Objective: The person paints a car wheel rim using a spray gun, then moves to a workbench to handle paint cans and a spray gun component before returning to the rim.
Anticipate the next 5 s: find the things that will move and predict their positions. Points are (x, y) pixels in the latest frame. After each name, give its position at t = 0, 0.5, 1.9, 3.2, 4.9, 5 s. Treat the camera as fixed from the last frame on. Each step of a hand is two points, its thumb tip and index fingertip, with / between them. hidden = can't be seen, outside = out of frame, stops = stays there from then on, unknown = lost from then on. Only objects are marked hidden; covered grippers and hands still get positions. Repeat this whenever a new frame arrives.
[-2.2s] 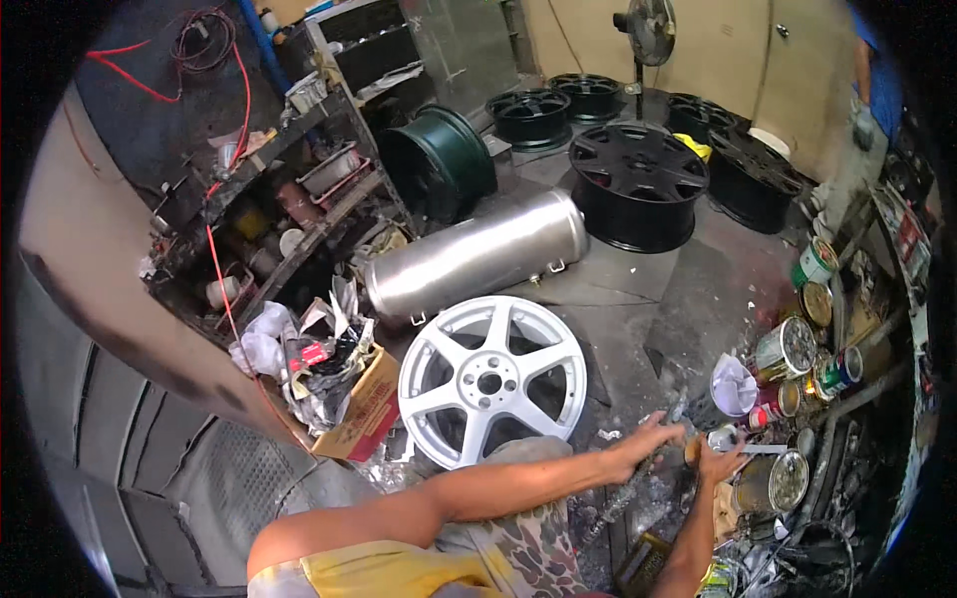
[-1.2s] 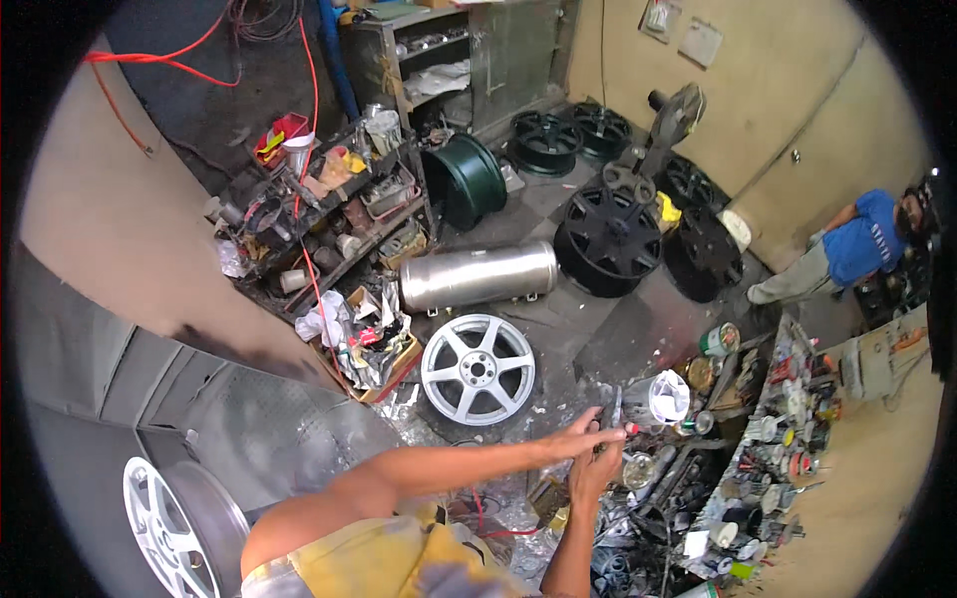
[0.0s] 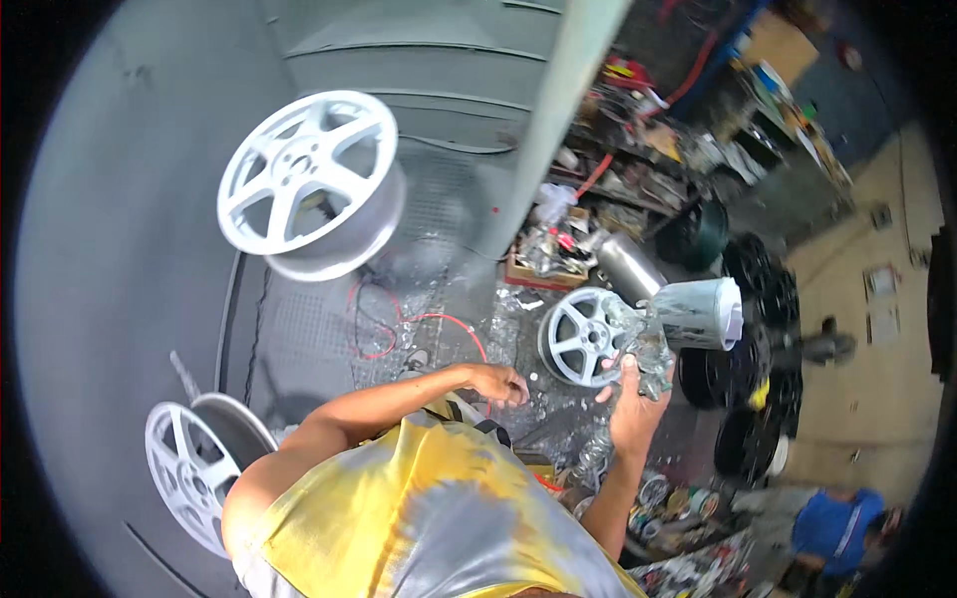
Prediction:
paint spray gun with cup: (661, 329) (482, 141) (339, 97) (335, 133) (427, 99) (457, 98)
white six-spoke wheel rim: (309, 176) (309, 176) (340, 166) stops
red air hose: (446, 320) (361, 264) (283, 192) (284, 219) (314, 232) (323, 239)
left hand: (521, 400)/(523, 402) (357, 291)/(368, 295) (290, 243)/(302, 248) (307, 262)/(317, 260) (340, 264)/(346, 262) (340, 263)/(346, 262)
right hand: (629, 357)/(637, 342) (436, 161)/(439, 162) (288, 117)/(303, 116) (289, 162)/(300, 154) (360, 115)/(374, 116) (389, 108)/(400, 109)

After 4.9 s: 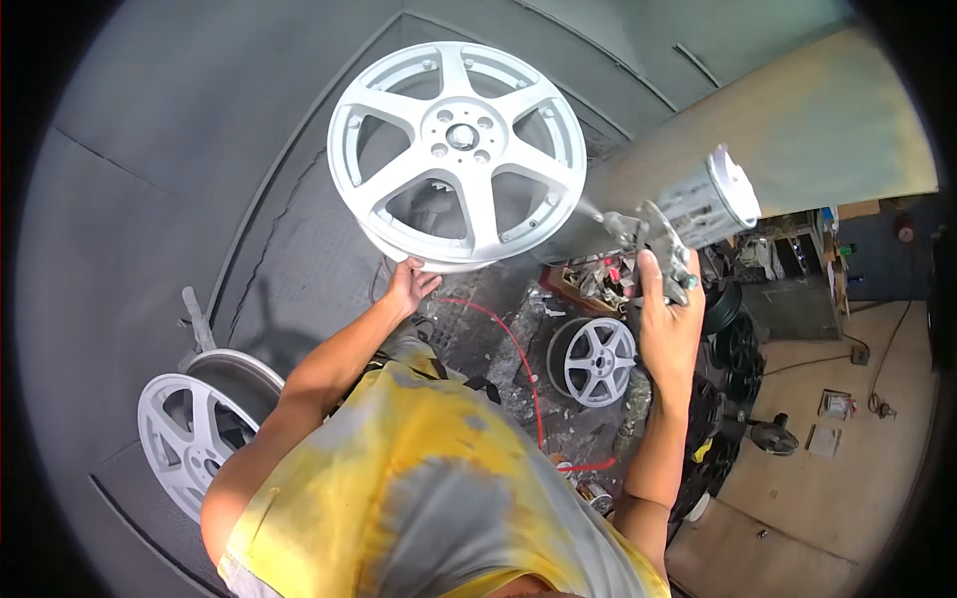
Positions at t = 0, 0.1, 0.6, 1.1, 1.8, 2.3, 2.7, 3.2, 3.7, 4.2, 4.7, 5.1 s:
paint spray gun with cup: (673, 232) (694, 247) (650, 174) (684, 172) (689, 166) (665, 153) (678, 158) (646, 114) (638, 93) (566, 65) (570, 34) (512, 49)
red air hose: (520, 351) (518, 352) (534, 329) (533, 328) (538, 317) (541, 331) (534, 317) (499, 319) (496, 326) (501, 310) (478, 314) (476, 312)
left hand: (421, 263)/(425, 258) (421, 261)/(425, 259) (407, 259)/(415, 255) (366, 220)/(383, 230) (343, 207)/(361, 205) (353, 208)/(369, 206) (344, 177)/(357, 178) (348, 196)/(358, 194) (350, 186)/(360, 186) stops
right hand: (644, 255)/(646, 252) (671, 264)/(669, 260) (621, 201)/(624, 206) (661, 187)/(659, 191) (662, 180)/(661, 180) (638, 171)/(635, 163) (651, 172)/(653, 180) (619, 130)/(621, 142) (614, 107)/(615, 113) (548, 92)/(551, 84) (545, 52)/(554, 57) (498, 81)/(500, 79)

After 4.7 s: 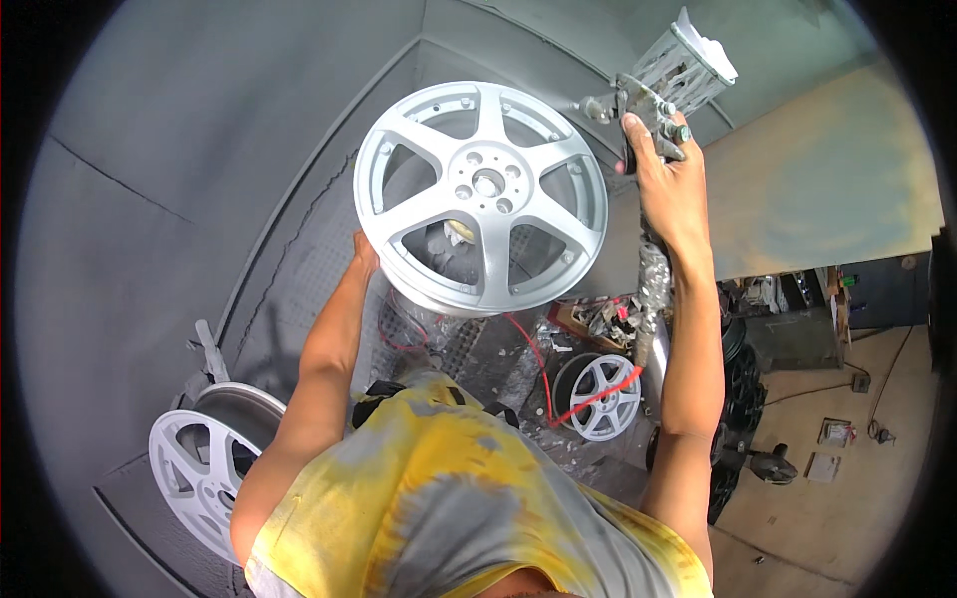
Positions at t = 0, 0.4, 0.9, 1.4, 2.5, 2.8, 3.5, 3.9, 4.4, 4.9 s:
paint spray gun with cup: (652, 102) (612, 120) (465, 43) (628, 59) (714, 313) (716, 279) (694, 206) (719, 238) (644, 248) (633, 267)
red air hose: (544, 381) (561, 390) (563, 370) (596, 406) (631, 479) (594, 464) (596, 431) (597, 434) (568, 424) (592, 415)
left hand: (378, 218)/(388, 218) (377, 215)/(387, 214) (396, 282)/(429, 291) (381, 279)/(402, 275) (441, 297)/(468, 292) (403, 278)/(434, 285) (364, 258)/(394, 251) (374, 250)/(396, 244) (370, 236)/(392, 242) (448, 299)/(476, 303)
right hand: (629, 120)/(631, 122) (599, 156)/(592, 148) (447, 68)/(466, 64) (602, 73)/(620, 75) (688, 354)/(685, 337) (696, 309)/(689, 294) (673, 223)/(662, 213) (696, 258)/(692, 250) (622, 282)/(620, 275) (608, 305)/(613, 292)

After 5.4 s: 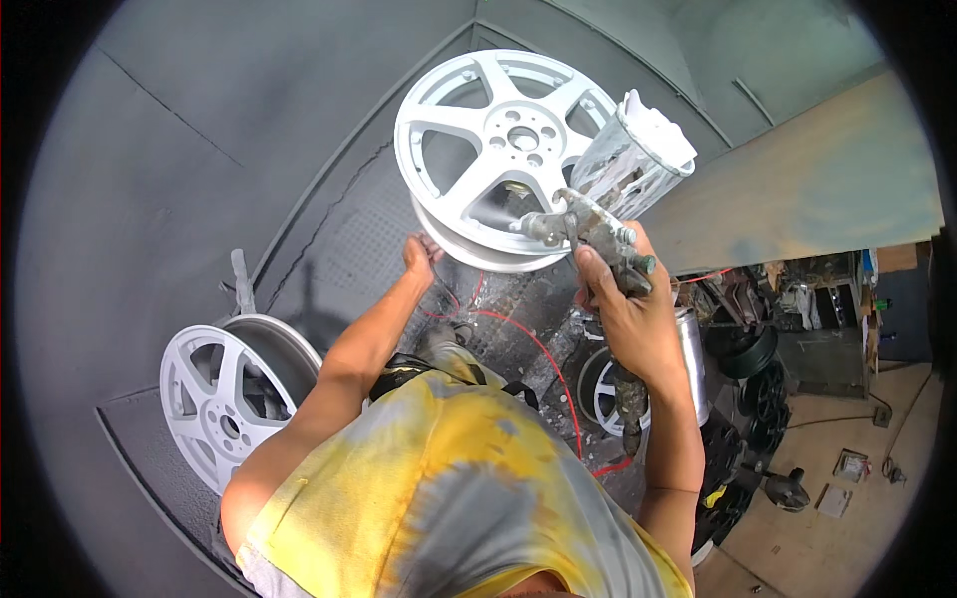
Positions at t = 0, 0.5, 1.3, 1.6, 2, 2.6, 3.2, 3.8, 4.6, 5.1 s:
paint spray gun with cup: (601, 212) (608, 206) (609, 230) (663, 204) (599, 219) (614, 182) (618, 133) (714, 199) (718, 201) (698, 162)
white six-spoke wheel rim: (516, 149) (521, 153) (526, 155) (527, 155) (529, 154) (533, 154) (529, 151) (528, 159) (522, 158) (494, 165)
red air hose: (556, 366) (579, 359) (569, 375) (561, 373) (555, 370) (560, 345) (540, 306) (549, 327) (577, 318) (629, 281)
left hand: (415, 231)/(427, 232) (475, 262)/(484, 268) (421, 235)/(427, 231) (457, 255)/(460, 259) (511, 274)/(512, 279) (447, 252)/(458, 249) (437, 234)/(465, 240) (424, 212)/(446, 223) (424, 208)/(441, 206) (383, 182)/(397, 180)
right hand: (586, 248)/(590, 241) (583, 242)/(589, 238) (585, 269)/(590, 259) (631, 239)/(638, 231) (575, 256)/(581, 247) (584, 219)/(592, 212) (588, 167)/(596, 169) (682, 217)/(686, 220) (691, 215)/(696, 216) (679, 180)/(679, 178)

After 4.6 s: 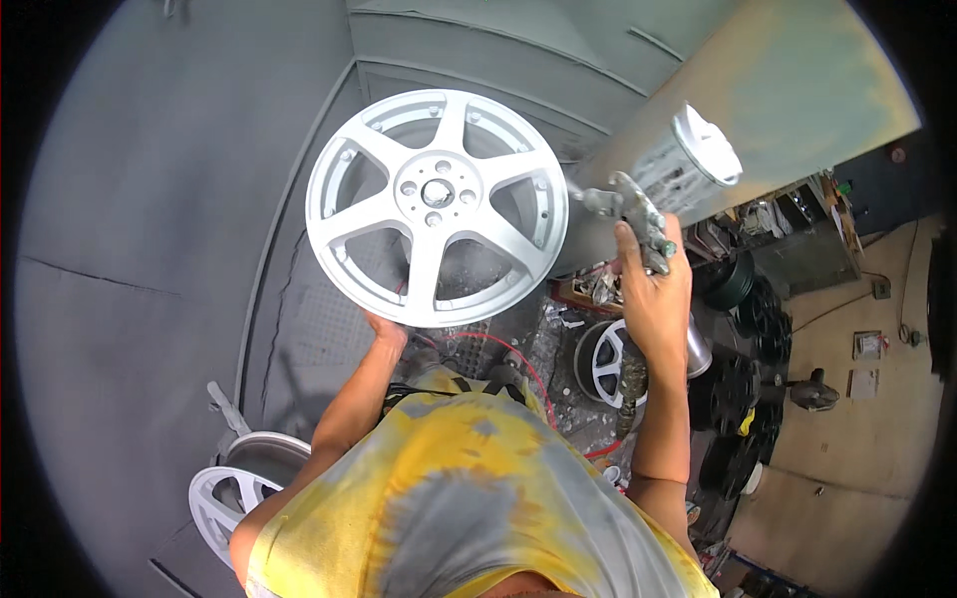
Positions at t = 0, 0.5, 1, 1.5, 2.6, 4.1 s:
paint spray gun with cup: (650, 202) (651, 157) (678, 146) (634, 102) (504, 63) outside
white six-spoke wheel rim: (437, 200) (405, 213) (395, 219) (390, 218) (424, 204) (430, 220)
red air hose: (535, 377) (564, 329) (583, 290) (585, 281) (547, 343) (684, 522)
left hand: (362, 280)/(378, 268) (315, 264)/(328, 255) (396, 318)/(405, 304) (368, 325)/(383, 310) (332, 300)/(355, 291) (560, 519)/(533, 501)
right hand: (624, 230)/(631, 225) (601, 193)/(602, 186) (624, 179)/(616, 177) (604, 126)/(605, 124) (493, 85)/(494, 85) outside/(482, 597)

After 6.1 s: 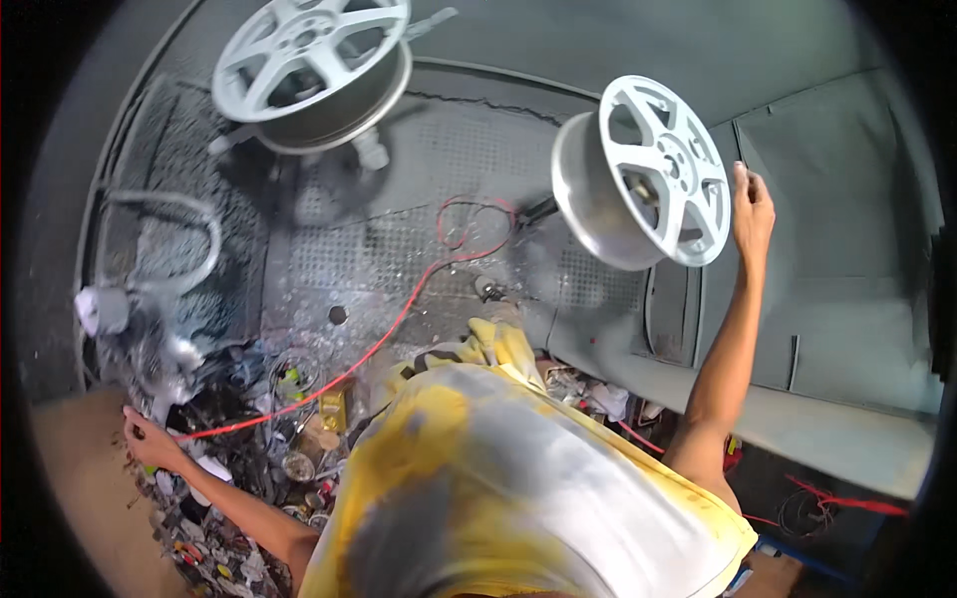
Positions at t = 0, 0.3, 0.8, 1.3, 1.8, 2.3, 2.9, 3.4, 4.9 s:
white six-spoke wheel rim: (655, 172) (655, 172) (656, 174) (667, 212) (501, 364) (381, 340) (315, 275) (327, 270) (345, 466)
red air hose: (381, 341) (272, 442) stops
left hand: (132, 406)/(132, 409) (497, 198)/(510, 210) (596, 144)/(576, 166) (599, 251)/(571, 254) (445, 464)/(436, 446) (327, 439)/(334, 433) (253, 314)/(265, 328) (276, 304)/(285, 318) (413, 508)/(413, 493)
right hand: (728, 166)/(728, 172) (729, 148)/(724, 170) (713, 117)/(708, 130) (724, 81)/(731, 103) (474, 140)/(505, 150) (375, 198)/(393, 198) (389, 184)/(404, 192) (397, 208)/(397, 223) (385, 362)/(390, 359)

